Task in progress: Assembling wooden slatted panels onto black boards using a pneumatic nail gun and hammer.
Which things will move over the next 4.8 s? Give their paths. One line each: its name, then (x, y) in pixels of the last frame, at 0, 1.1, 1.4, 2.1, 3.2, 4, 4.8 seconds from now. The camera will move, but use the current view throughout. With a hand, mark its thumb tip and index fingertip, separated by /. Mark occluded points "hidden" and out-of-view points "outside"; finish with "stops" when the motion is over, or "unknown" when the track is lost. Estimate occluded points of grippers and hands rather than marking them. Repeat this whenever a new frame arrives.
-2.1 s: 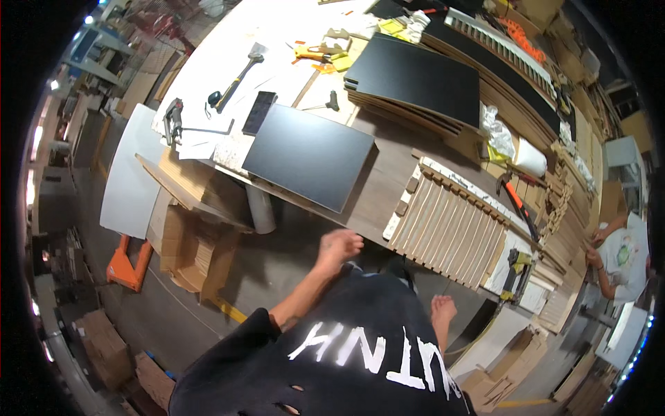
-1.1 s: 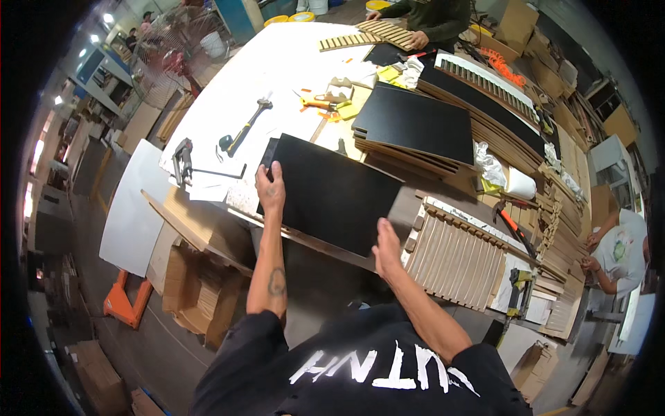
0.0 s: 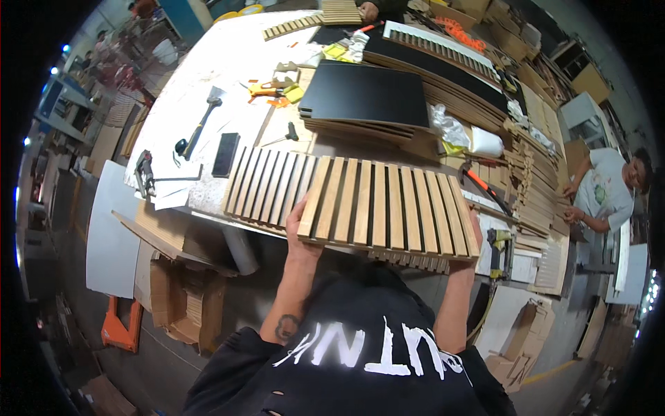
black-backed wooden slatted panel: (390, 206) (397, 222) (396, 224) (386, 224) (378, 210) (373, 224) (376, 236)
left hand: (306, 199)/(320, 187) (303, 205)/(318, 199) (301, 204)/(316, 199) (285, 192)/(300, 188) (277, 210)/(277, 187) (282, 218)/(285, 195) (304, 210)/(313, 212)
right hand: (472, 214)/(461, 199) (476, 222)/(465, 215) (476, 221)/(466, 217) (467, 222)/(457, 217) (461, 242)/(460, 225) (453, 239)/(453, 225) (443, 235)/(437, 230)

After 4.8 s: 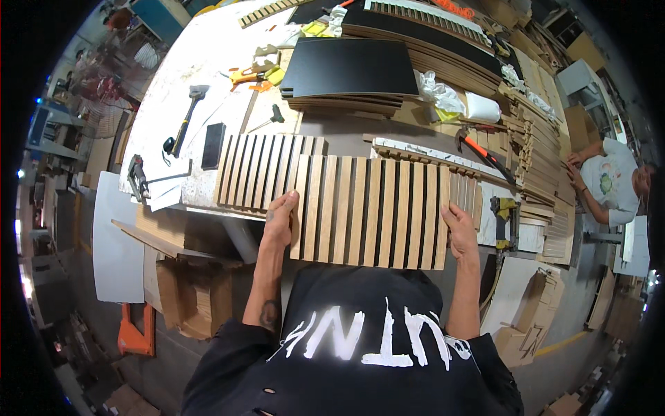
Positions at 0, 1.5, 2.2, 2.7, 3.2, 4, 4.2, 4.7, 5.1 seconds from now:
black-backed wooden slatted panel: (371, 212) (373, 218) (372, 217) (369, 209) (303, 181) (318, 183) (330, 176) (341, 170) (336, 170)
left hand: (294, 192)/(305, 193) (274, 193)/(308, 197) (271, 191)/(310, 195) (295, 191)/(305, 196) (224, 172)/(239, 186) (245, 181)/(252, 179) (251, 181)/(262, 174) (257, 190)/(269, 190) (253, 190)/(265, 190)
right hand: (443, 207)/(437, 202) (452, 210)/(437, 212) (456, 210)/(439, 212) (448, 199)/(431, 203) (404, 150)/(392, 159) (399, 142)/(394, 157) (401, 135)/(411, 157) (411, 119)/(407, 142) (408, 112)/(402, 139)

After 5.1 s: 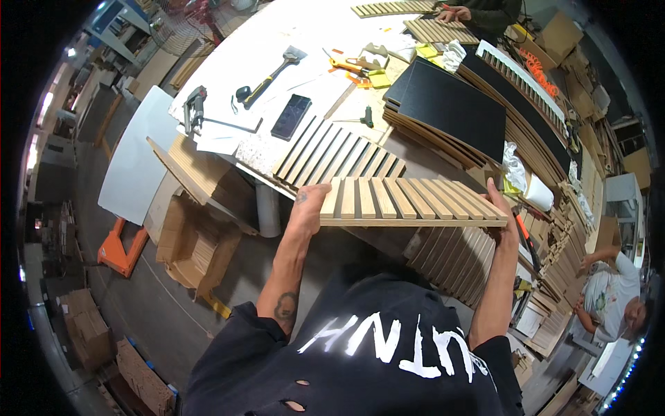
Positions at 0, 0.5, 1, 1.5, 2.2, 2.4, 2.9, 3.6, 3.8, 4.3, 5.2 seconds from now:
black-backed wooden slatted panel: (414, 202) (411, 200) (414, 195) (429, 198) (432, 178) (382, 172) (332, 155) (343, 167) (341, 165) (345, 169) (346, 169)
left hand: (330, 184)/(339, 188) (330, 183)/(339, 195) (342, 168)/(344, 162) (373, 190)/(355, 152) (333, 145)/(350, 139) (300, 133)/(319, 132) (275, 165)/(284, 149) (308, 143)/(304, 133) (298, 141)/(293, 131) (301, 134)/(288, 123) (428, 242)/(424, 239)
right hand: (492, 179)/(475, 199) (492, 179)/(475, 200) (484, 197)/(471, 197) (507, 202)/(492, 188) (495, 230)/(500, 217) (458, 222)/(454, 208) (398, 200)/(388, 181) (386, 199)/(399, 203) (377, 188)/(392, 196) (397, 202)/(399, 207) (530, 293)/(530, 291)

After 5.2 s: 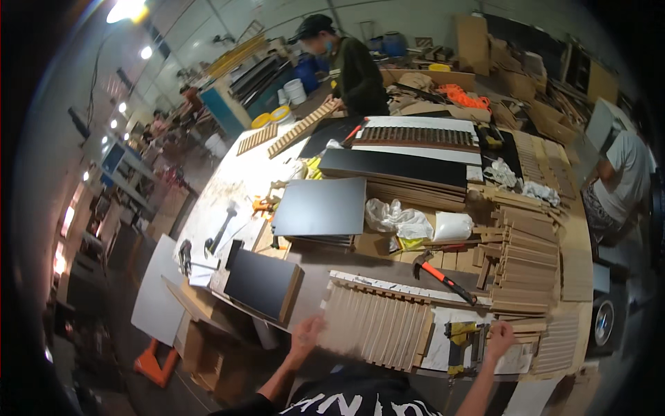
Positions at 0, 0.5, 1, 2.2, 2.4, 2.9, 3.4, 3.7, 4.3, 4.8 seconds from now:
plain black board: (322, 207) (319, 206) (337, 223) (355, 315) (350, 308) (346, 321) (374, 327) (368, 324) (373, 321) (374, 320)
left hand: (318, 317)/(321, 316) (289, 223)/(281, 228) (293, 233)/(299, 241) (290, 299)/(307, 293) (283, 288)/(300, 285) (280, 287)/(285, 274) (322, 322)/(324, 313) (323, 324)/(323, 312) (332, 324)/(330, 312) (332, 324)/(329, 315)
right hand: (499, 325)/(498, 323) (370, 216)/(380, 222) (392, 207)/(404, 223) (450, 315)/(438, 298) (449, 320)/(442, 296) (452, 331)/(440, 316) (437, 357)/(435, 364) (428, 351)/(437, 352) (428, 345)/(441, 346) (428, 345)/(441, 346)

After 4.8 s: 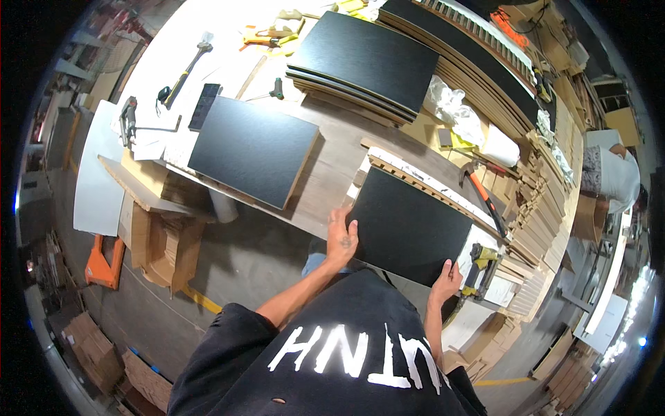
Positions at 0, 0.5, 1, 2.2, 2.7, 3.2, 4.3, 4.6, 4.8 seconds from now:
left hand: (353, 221)/(349, 208) (349, 221)/(347, 208) (352, 219)/(349, 208) (417, 204)/(415, 176) (423, 200)/(417, 180) (402, 180)/(380, 159) (370, 180)/(362, 168) (337, 232)/(329, 220) (337, 236)/(330, 229)
right hand: (448, 262)/(455, 263) (442, 264)/(449, 264) (440, 262)/(450, 263) (440, 212)/(453, 198) (437, 205)/(446, 198) (454, 209)/(474, 207) (458, 229)/(469, 230) (423, 280)/(432, 278) (428, 281)/(430, 284)

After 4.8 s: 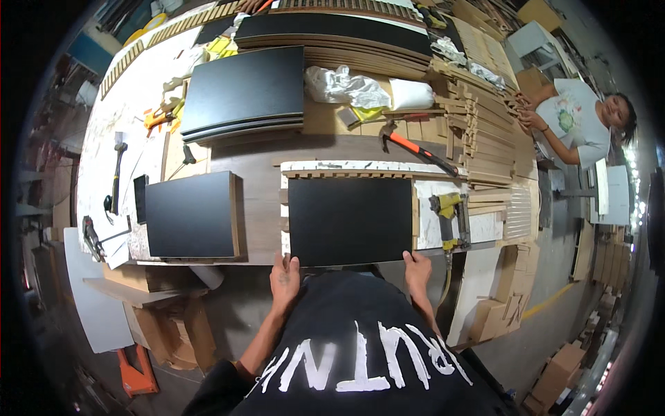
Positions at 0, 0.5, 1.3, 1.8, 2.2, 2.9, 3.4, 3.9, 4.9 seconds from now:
yellow pneumatic nail gun: (451, 218) (451, 218) (451, 218) (473, 229) (502, 260) (488, 281) (498, 270) (494, 271) (497, 265)
left hand: (293, 257)/(286, 254) (289, 253)/(286, 253) (377, 181)/(372, 161) (383, 180)/(375, 161) (457, 274)/(461, 232) (401, 234)/(400, 229) (353, 129)/(343, 110) (357, 119)/(348, 106) (478, 257)/(464, 255)
right hand: (406, 255)/(411, 256) (404, 256)/(409, 255) (430, 231)/(453, 218) (464, 238)/(473, 230) (514, 266)/(506, 253) (522, 284)/(501, 293) (524, 280)/(508, 287) (518, 277)/(503, 284) (522, 289)/(493, 249)

